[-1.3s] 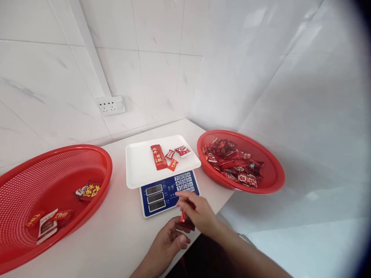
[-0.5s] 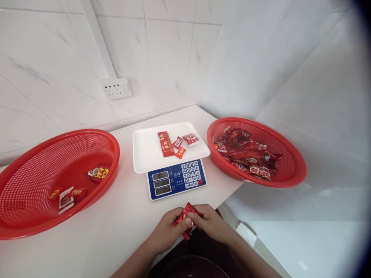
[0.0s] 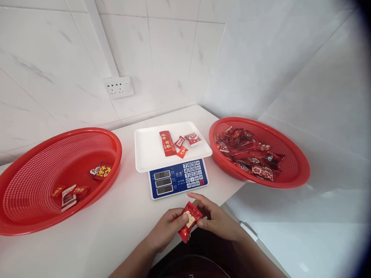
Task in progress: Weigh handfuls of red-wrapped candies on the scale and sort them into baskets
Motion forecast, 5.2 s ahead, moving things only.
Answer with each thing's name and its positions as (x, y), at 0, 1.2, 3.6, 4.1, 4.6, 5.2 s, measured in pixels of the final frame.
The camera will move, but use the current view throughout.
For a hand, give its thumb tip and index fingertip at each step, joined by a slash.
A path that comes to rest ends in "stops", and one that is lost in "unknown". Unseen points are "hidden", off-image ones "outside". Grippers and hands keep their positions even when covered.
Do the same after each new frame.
red candy packet with gold lettering: (189, 220) (188, 206) (166, 142) stops
left hand: (189, 213)/(192, 225) (180, 203)/(182, 215) (183, 206)/(187, 213) (185, 207)/(188, 214) (186, 208)/(188, 214) (188, 208)/(188, 213)
right hand: (195, 222)/(185, 198) (191, 209)/(196, 217) unknown

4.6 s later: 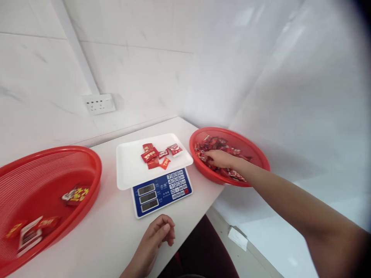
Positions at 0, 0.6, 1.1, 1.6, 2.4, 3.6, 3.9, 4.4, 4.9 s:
small orange candy: hidden hidden hidden (203, 139) (160, 146) stops
shiny red and gold candy packet: hidden hidden hidden hidden (169, 223) (170, 224) (172, 234) (176, 233) (177, 233)
right hand: (211, 160)/(207, 159) (213, 148)/(210, 149) (207, 154)/(202, 155) (206, 137)/(203, 138) (174, 216)/(168, 206) (172, 218)/(170, 209) (173, 219)/(170, 222) (174, 218)/(175, 226) (174, 217)/(179, 225)

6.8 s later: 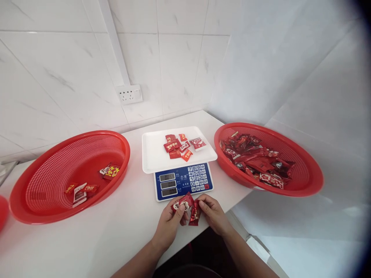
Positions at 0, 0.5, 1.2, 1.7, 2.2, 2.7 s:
shiny red and gold candy packet: (195, 214) (205, 225) (206, 231) (207, 232) (226, 226) hidden
red candy packet with white patch: (182, 205) (187, 212) (187, 218) (187, 218) (200, 203) hidden
left hand: (184, 203)/(186, 198) (190, 210)/(194, 210) (190, 209)/(185, 222) (189, 207)/(184, 221) (185, 205)/(185, 222) (189, 208)/(189, 222)
right hand: (199, 201)/(197, 206) (196, 210)/(196, 214) (190, 214)/(195, 227) (191, 212)/(194, 227) (210, 200)/(213, 217) (251, 145)/(258, 159)

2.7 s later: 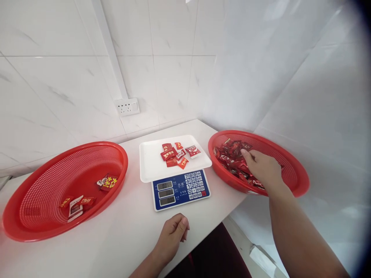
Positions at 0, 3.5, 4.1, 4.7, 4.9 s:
right hand: (241, 151)/(249, 164) (188, 213)/(193, 223) stops

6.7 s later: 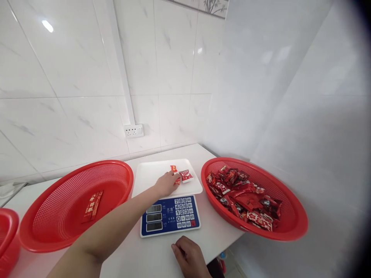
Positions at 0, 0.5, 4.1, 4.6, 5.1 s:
red patterned candy packets: hidden hidden hidden (222, 171) (201, 166)
left hand: (178, 185)/(181, 179) (120, 185)/(122, 176) unknown

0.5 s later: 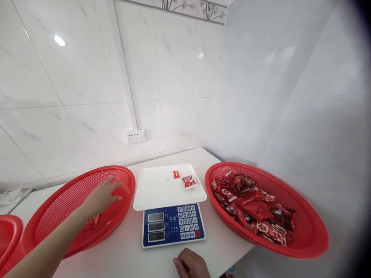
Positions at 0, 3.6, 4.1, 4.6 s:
red patterned candy packets: hidden hidden (226, 178) (204, 172)

